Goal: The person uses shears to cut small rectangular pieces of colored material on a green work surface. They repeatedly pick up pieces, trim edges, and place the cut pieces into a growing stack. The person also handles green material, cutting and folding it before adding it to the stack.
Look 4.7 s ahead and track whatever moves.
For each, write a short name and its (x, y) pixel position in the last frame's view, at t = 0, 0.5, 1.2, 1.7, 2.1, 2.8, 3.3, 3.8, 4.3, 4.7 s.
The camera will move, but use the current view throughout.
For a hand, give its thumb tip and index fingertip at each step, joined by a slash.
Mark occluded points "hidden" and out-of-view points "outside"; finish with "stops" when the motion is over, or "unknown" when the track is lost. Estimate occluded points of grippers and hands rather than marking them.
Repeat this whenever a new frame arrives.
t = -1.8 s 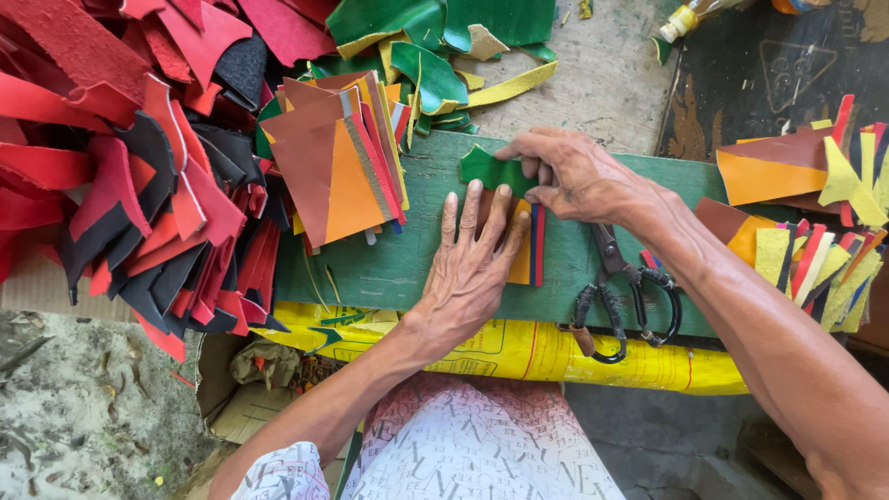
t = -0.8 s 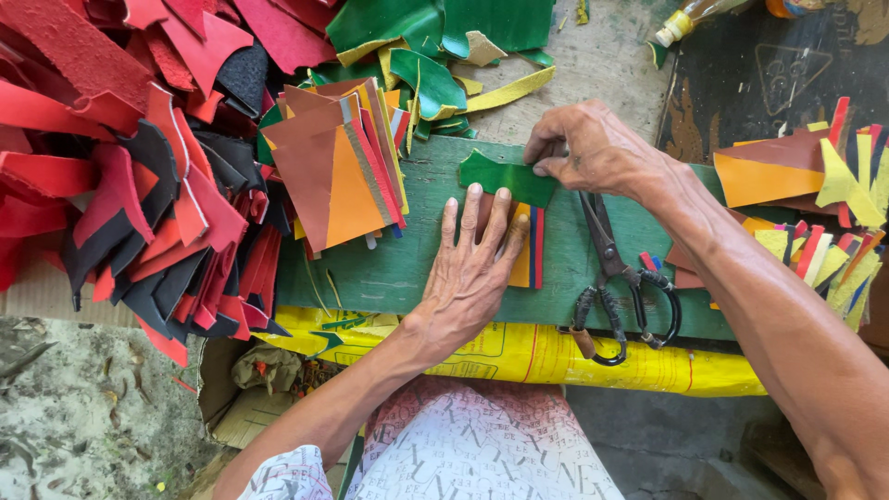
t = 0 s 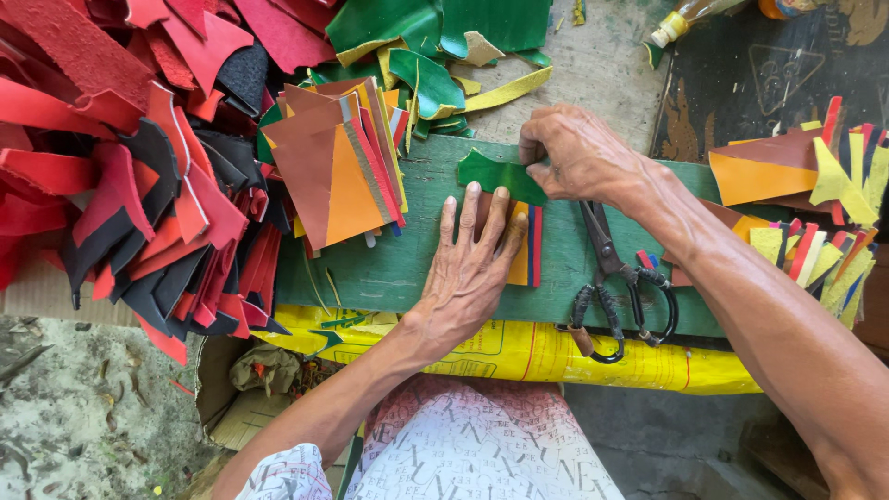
black metal shears: (610, 265) (610, 265) (610, 265) (620, 294) (612, 291) (576, 337) (562, 314) (564, 310) stops
green leather strip with yellow back: (500, 178) (505, 176) (547, 190) (543, 174) (537, 154) (580, 158) (589, 202) stops
left hand: (489, 271)/(522, 212) (489, 270)/(524, 215) (537, 222)/(542, 163) (531, 201)/(541, 138) (525, 184)/(537, 117) (559, 195)/(578, 117) (567, 240)/(586, 163) (570, 240)/(588, 164) (564, 234)/(585, 159) (566, 236)/(588, 154)
right hand: (537, 173)/(536, 159) (538, 172)/(534, 140) (568, 219)/(599, 189) (610, 345)/(650, 304) (610, 349)/(636, 313) (537, 382)/(543, 363) (519, 340)/(539, 332) (523, 334)/(541, 329) (536, 332)/(543, 334) (542, 335)/(545, 334)

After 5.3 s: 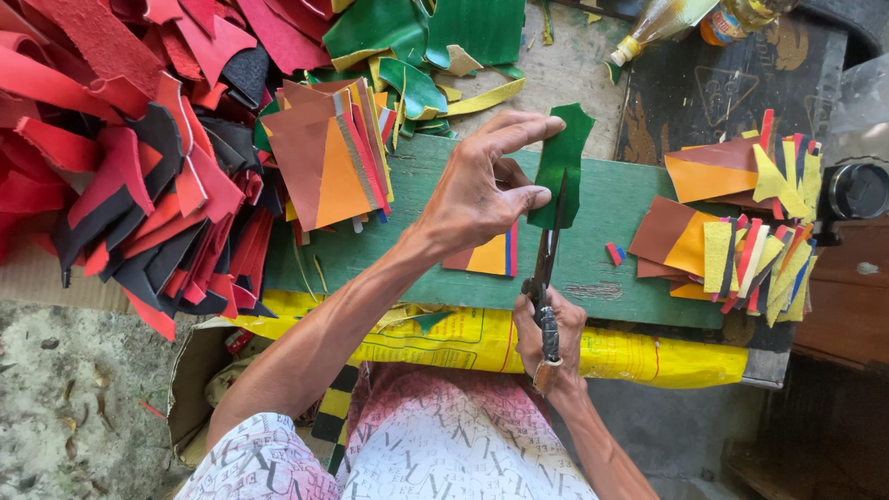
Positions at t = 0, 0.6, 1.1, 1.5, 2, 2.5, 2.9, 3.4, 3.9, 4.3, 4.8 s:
green leather strip with yellow back: (560, 167) (556, 168) (561, 192) (556, 190) (555, 193) (553, 196) (547, 194) (555, 214) (554, 214) (552, 217) (552, 223)
left hand: (543, 200)/(561, 124) (541, 185)/(558, 126) (544, 210)/(568, 147) (540, 205)/(563, 143) (537, 207)/(560, 140) (537, 209)/(560, 145) (539, 195)/(556, 148) (546, 217)/(565, 169) (548, 220)/(565, 171) (548, 224)/(566, 176) (548, 233)/(568, 184)

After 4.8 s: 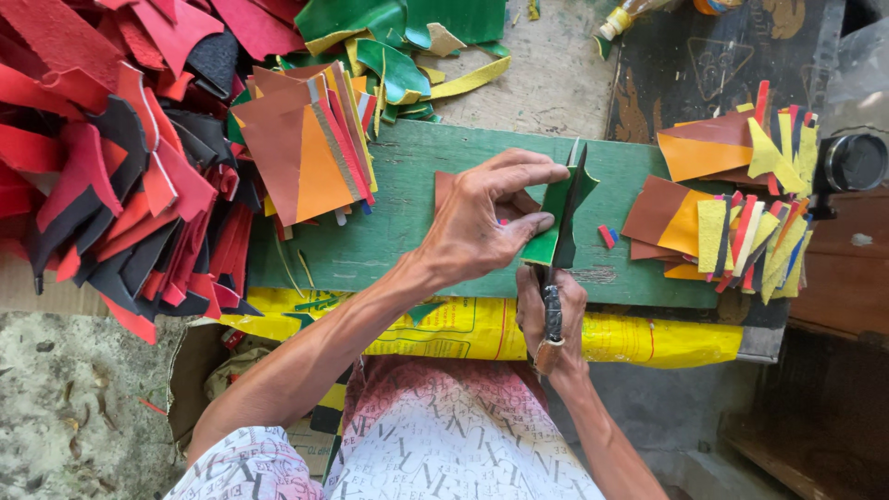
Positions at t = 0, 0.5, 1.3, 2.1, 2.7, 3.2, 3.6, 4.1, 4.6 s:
black metal shears: (554, 264) (601, 213) (588, 211) stops
green leather strip with yellow back: (550, 212) (522, 185) (523, 158) (518, 175) (501, 171) (496, 171) (493, 171) (484, 169) (478, 169)
left hand: (546, 222)/(566, 172) (517, 204)/(533, 137) (510, 150)/(494, 93) (474, 174)/(505, 163) (463, 159)/(493, 156) (453, 158)/(475, 148) (446, 152)/(460, 151) (451, 222)/(466, 194) (466, 266)/(473, 206)
right hand: (524, 273)/(527, 297) (576, 243)/(615, 241) (549, 192)/(550, 177) (547, 180)/(564, 156) (494, 254)/(489, 203) (492, 251)/(484, 199) (492, 251)/(491, 187) (484, 248)/(486, 182) (522, 200)/(485, 183)

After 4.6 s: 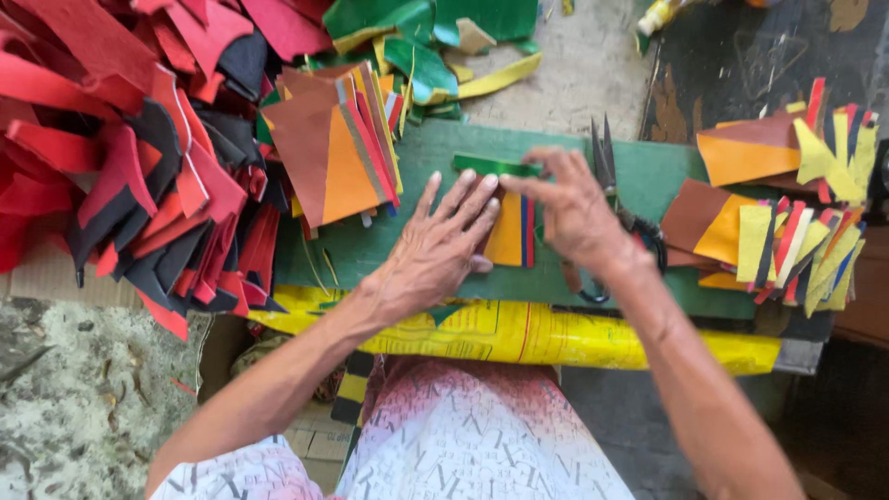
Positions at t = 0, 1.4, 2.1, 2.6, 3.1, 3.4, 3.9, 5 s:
left hand: (484, 265)/(491, 204) (482, 244)/(507, 187) (481, 245)/(509, 188) (481, 243)/(500, 188) (491, 243)/(502, 186) (496, 251)/(498, 196) (440, 224)/(456, 195) (485, 256)/(489, 216)
right hand: (542, 198)/(503, 180) (533, 161)/(507, 158) (528, 173)/(495, 157) (512, 202)/(487, 154) (516, 207)/(488, 157) (530, 202)/(493, 166) (530, 205)/(494, 171) (518, 206)/(492, 173)

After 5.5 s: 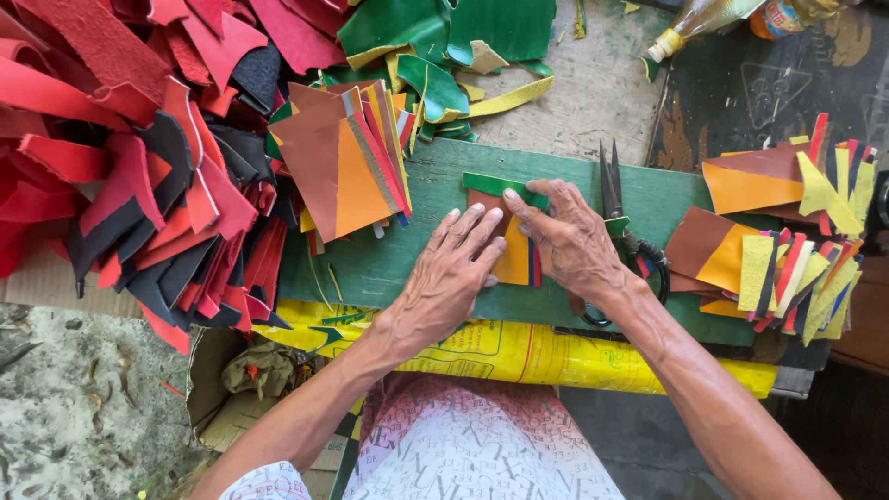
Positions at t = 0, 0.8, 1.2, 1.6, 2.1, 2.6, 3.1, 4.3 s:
green leather strip with yellow back: (504, 189) (497, 189) (495, 187) (501, 183) (498, 202) (513, 210) (520, 215) (747, 192)
brown and orange patchwork panel with blue stripe: (507, 240) (507, 240) (507, 240) (507, 240) (507, 240) (507, 248) (514, 249) (685, 221)
left hand: (494, 279)/(499, 241) (448, 263)/(490, 233) (465, 254)/(494, 221) (485, 265)/(508, 219) (488, 268)/(507, 227) (491, 216)/(492, 200) (498, 213)/(498, 199) (653, 191)/(676, 174)
right hand: (528, 229)/(504, 197) (537, 214)/(506, 200) (538, 214)/(505, 199) (532, 204)/(512, 191) (526, 212)/(520, 202) (531, 219)/(522, 198) (534, 218)/(529, 196) (676, 198)/(682, 181)

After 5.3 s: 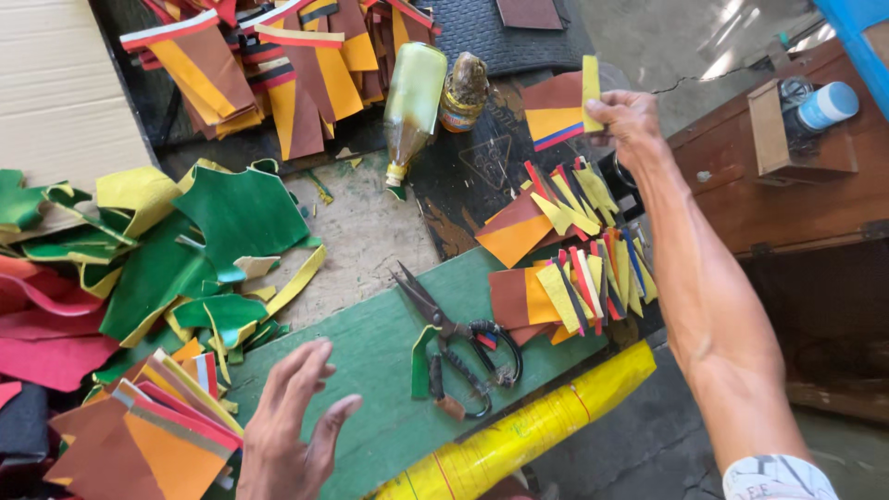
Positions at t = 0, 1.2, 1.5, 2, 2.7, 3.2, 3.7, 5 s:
green leather strip with yellow back: (592, 94) (526, 144) stops
brown and orange patchwork panel with blue stripe: (558, 110) (490, 157) stops
brown and orange patchwork panel with grey stripe: (139, 447) (139, 447) (139, 447) (139, 447) (139, 447) (139, 447) (139, 447) (341, 399)
left hand: (354, 398)/(325, 339) (261, 379)/(259, 363) (128, 200)/(120, 178) (218, 267)/(218, 227) (331, 301)/(326, 286) (324, 304)/(320, 289) (287, 316)/(281, 298) (292, 379)/(286, 350)
right hand: (590, 104)/(592, 105) (439, 345)/(442, 357) (361, 433)/(355, 427) (359, 424)/(353, 421) (365, 146)/(359, 137) (336, 59)/(348, 32) (286, 68)/(280, 65) (404, 391)/(376, 382)

